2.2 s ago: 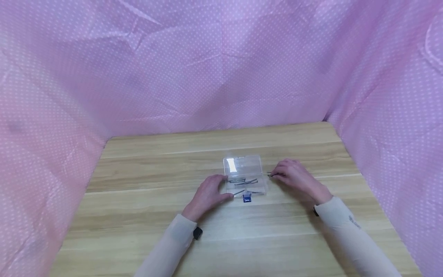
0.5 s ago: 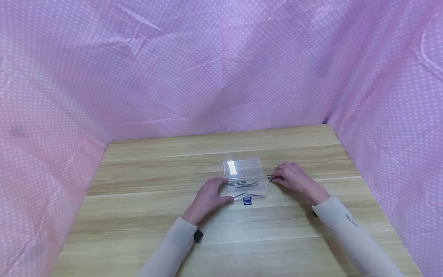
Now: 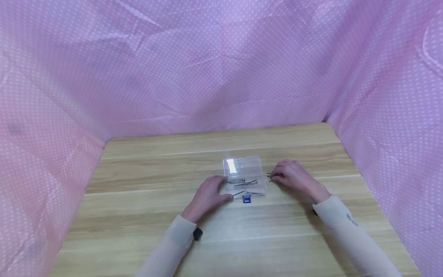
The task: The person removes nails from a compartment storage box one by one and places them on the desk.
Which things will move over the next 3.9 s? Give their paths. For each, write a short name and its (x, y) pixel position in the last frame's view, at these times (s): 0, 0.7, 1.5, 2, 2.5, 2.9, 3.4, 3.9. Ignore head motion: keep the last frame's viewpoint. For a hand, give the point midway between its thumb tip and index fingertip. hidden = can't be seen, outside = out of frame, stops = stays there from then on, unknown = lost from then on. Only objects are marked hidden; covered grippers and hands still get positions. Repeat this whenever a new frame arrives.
right hand: (272, 179) (264, 176) (248, 181) (241, 183) stops

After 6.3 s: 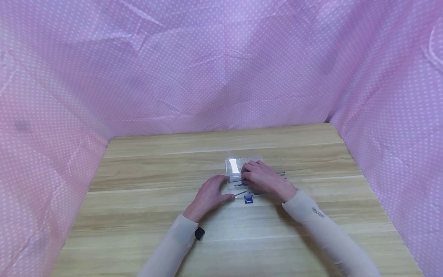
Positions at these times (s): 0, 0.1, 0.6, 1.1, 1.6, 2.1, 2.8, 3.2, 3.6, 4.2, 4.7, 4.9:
metal nail: (242, 184) (242, 184) (244, 182) (246, 182) (251, 181) (258, 179) (267, 179) (270, 180) (274, 180) (279, 180) stops
right hand: (243, 184) (243, 183) (245, 182) (250, 182) (255, 181) (263, 181) (272, 180) (275, 181) (279, 181) (285, 181) stops

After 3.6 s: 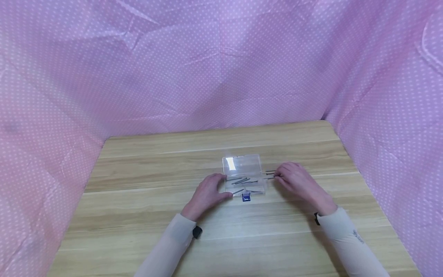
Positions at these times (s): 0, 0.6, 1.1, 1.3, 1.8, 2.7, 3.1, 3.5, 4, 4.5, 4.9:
right hand: (277, 178) (282, 179) (282, 180) (281, 181) (280, 180) (280, 179) (281, 176) (280, 172) (272, 170) (256, 175) (245, 179)

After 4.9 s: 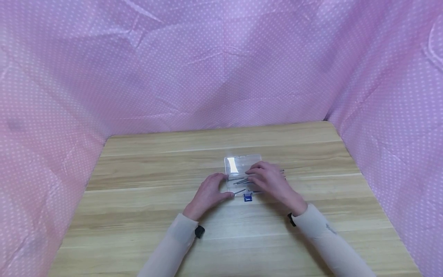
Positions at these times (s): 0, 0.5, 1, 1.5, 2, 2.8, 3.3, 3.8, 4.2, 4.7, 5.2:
right hand: (247, 178) (238, 181) (232, 183) (231, 183) (231, 184) (232, 185) (232, 185) (233, 185) (235, 183) (236, 181) (241, 181)

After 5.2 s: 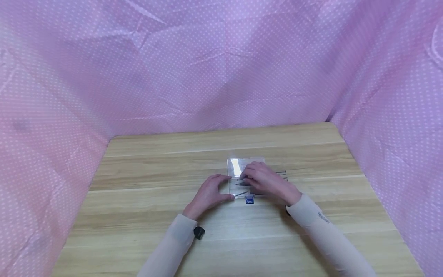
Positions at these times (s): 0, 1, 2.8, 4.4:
metal nail: (243, 178) (256, 176) (280, 179) (281, 183)
right hand: (242, 181) (254, 180) (280, 182) (279, 185)

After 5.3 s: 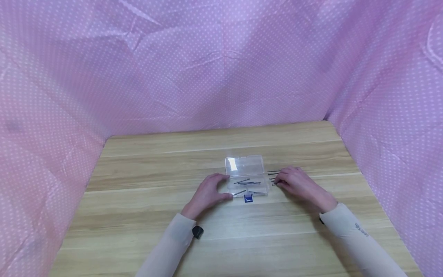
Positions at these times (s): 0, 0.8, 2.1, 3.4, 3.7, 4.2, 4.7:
right hand: (277, 186) (277, 182) (253, 180) (242, 184) stops

